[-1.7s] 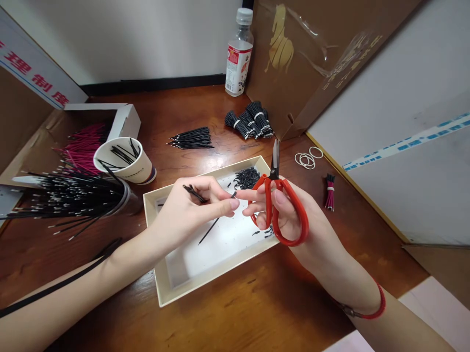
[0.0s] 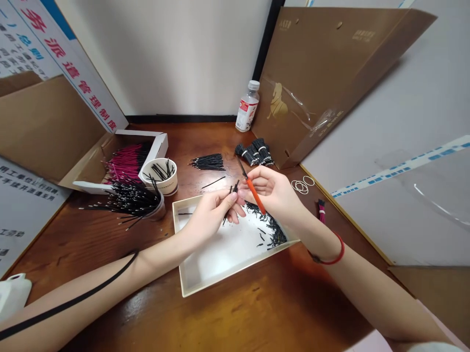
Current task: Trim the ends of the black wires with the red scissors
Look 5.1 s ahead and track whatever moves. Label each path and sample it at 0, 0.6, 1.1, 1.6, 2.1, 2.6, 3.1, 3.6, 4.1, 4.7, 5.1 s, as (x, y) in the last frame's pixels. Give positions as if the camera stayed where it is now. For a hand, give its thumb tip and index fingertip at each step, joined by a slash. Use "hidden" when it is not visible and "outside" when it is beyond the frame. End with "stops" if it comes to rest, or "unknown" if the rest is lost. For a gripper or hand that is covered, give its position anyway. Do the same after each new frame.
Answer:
red scissors: (252, 189) (260, 198) (264, 222) stops
small bunch of black wires: (231, 195) (225, 198) (220, 197) (220, 198) (220, 198) (221, 199) stops
left hand: (239, 193)/(244, 207) (246, 206)/(240, 206) (243, 203)/(239, 199) (243, 205)/(240, 201) (240, 203)/(239, 201) stops
right hand: (235, 196)/(247, 183) (242, 204)/(255, 190) (260, 223)/(263, 221) stops

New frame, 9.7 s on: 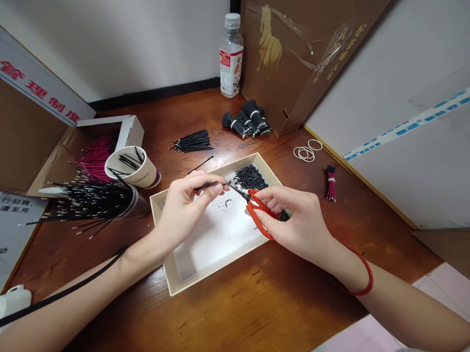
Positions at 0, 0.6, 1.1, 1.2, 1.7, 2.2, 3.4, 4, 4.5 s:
left hand: (225, 186)/(229, 187) (225, 185)/(229, 188) (225, 185)/(229, 190) (224, 186)/(229, 190) (224, 186)/(229, 190) (223, 187)/(228, 192) (223, 186)/(226, 193) stops

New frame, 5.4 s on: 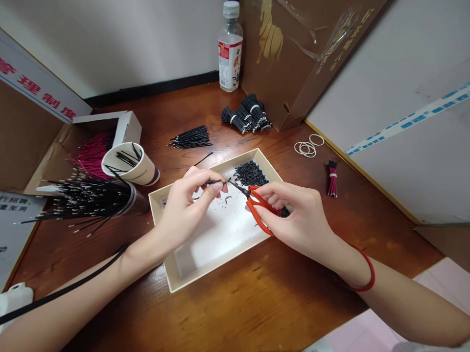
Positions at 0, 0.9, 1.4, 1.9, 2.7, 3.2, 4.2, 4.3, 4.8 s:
red scissors: (256, 200) (270, 188) (271, 188) (270, 188) (270, 188) (267, 195) (266, 194) (267, 193) (302, 133)
small bunch of black wires: (209, 183) (206, 191) (206, 192) (205, 191) (203, 192) (211, 198) (211, 199) (211, 199) (213, 187)
single black wire: (224, 180) (212, 202) (212, 202) (213, 201) (214, 201) (220, 206) (222, 206) (222, 206) (265, 162)
left hand: (222, 182)/(227, 193) (230, 193)/(233, 198) (231, 194)/(234, 197) (233, 194)/(232, 196) (233, 196)/(229, 201) (239, 204)/(233, 211) (242, 206)/(232, 213) (241, 205)/(231, 211) (238, 191)/(239, 188)
right hand: (252, 203)/(255, 203) (264, 175)/(255, 188) (265, 173)/(254, 189) (265, 173)/(253, 188) (262, 176)/(254, 189) (236, 204)/(256, 195) (240, 208)/(255, 195) (240, 205)/(256, 194) (263, 159)/(286, 145)

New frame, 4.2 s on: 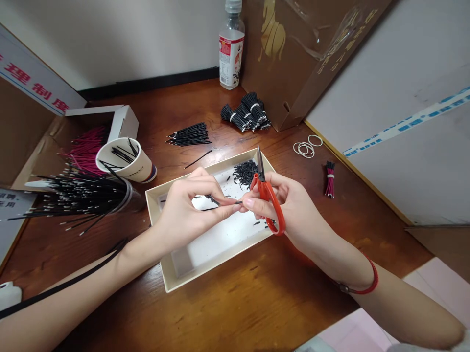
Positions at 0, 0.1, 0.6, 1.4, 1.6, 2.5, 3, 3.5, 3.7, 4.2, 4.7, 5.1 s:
red scissors: (266, 194) (267, 193) (304, 133) (197, 138) (216, 135) (256, 184) (260, 202) stops
small bunch of black wires: (210, 198) (210, 197) (212, 185) (227, 191) (221, 185) (208, 184) (202, 180) stops
single black wire: (221, 205) (221, 205) (266, 161) hidden hidden hidden hidden hidden hidden hidden hidden hidden
left hand: (241, 205)/(231, 212) (240, 205)/(230, 211) (238, 191)/(238, 187) (232, 192)/(239, 206) (229, 186)/(236, 200) (233, 192)/(232, 193) (224, 183)/(225, 182) stops
right hand: (239, 207)/(255, 194) (240, 204)/(256, 194) (263, 159)/(287, 144) (192, 147)/(192, 136) (203, 149)/(217, 135) (230, 195)/(253, 180) (254, 205)/(258, 201) stops

